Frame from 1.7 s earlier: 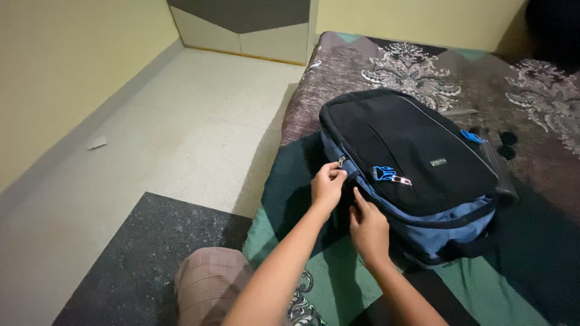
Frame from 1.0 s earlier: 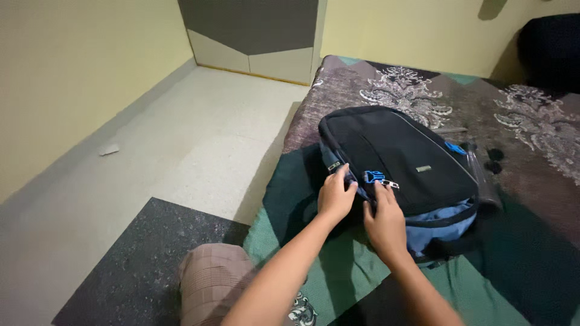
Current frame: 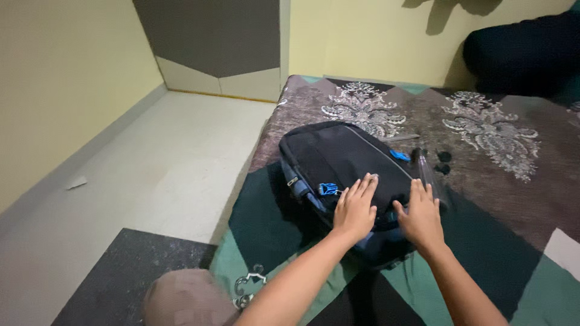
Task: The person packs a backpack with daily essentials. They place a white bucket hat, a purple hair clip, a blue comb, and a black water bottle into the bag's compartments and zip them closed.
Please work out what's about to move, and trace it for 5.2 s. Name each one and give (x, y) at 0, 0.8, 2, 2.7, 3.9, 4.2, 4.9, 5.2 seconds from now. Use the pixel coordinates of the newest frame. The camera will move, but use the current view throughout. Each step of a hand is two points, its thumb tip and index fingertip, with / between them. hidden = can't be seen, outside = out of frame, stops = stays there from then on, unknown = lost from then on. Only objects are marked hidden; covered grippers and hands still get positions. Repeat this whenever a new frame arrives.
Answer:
dark sunglasses: (443, 163) (443, 163) (443, 163) (443, 163) (456, 181) (458, 186) (463, 194) (471, 188)
left hand: (374, 209)/(374, 177) (410, 200)/(411, 167) (432, 183)/(435, 158) (436, 186)/(432, 166) (429, 190)/(428, 179) (431, 194)/(432, 184) (444, 201)/(442, 186) (451, 204)/(450, 189)
right hand: (396, 204)/(416, 180) (430, 194)/(453, 174) (442, 188)/(460, 172) (435, 197)/(441, 171) (449, 199)/(451, 196) (450, 205)/(457, 200) (457, 213)/(469, 211) (466, 209)/(476, 207)

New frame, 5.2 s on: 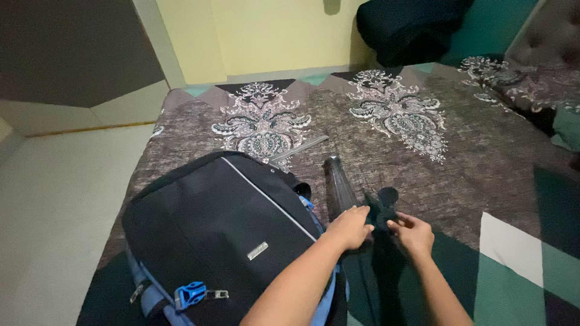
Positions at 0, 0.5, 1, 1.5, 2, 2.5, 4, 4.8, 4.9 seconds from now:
dark sunglasses: (387, 207) (387, 204) (370, 209) (329, 227) (297, 237) (260, 259) outside outside outside
left hand: (371, 228)/(367, 207) (385, 232)/(373, 205) (368, 240)/(353, 211) (328, 252)/(319, 226) (298, 262)/(291, 239) (265, 287)/(259, 262) outside outside outside
right hand: (389, 226)/(398, 217) (390, 220)/(399, 208) (374, 225)/(383, 211) (337, 239)/(346, 222) (305, 259)/(312, 237) (272, 284)/(282, 255) outside outside outside

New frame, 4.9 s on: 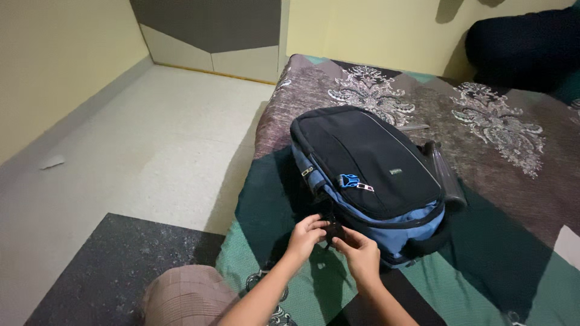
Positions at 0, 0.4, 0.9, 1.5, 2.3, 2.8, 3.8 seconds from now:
left hand: (322, 229)/(321, 213) (316, 227)/(316, 213) (314, 216)/(316, 198) (312, 221)/(313, 196) stops
right hand: (334, 239)/(338, 228) (341, 241)/(348, 230) (349, 240)/(355, 229) (348, 239)/(352, 227) (345, 233)/(345, 222) (331, 221)/(333, 212) (334, 230)/(338, 227)

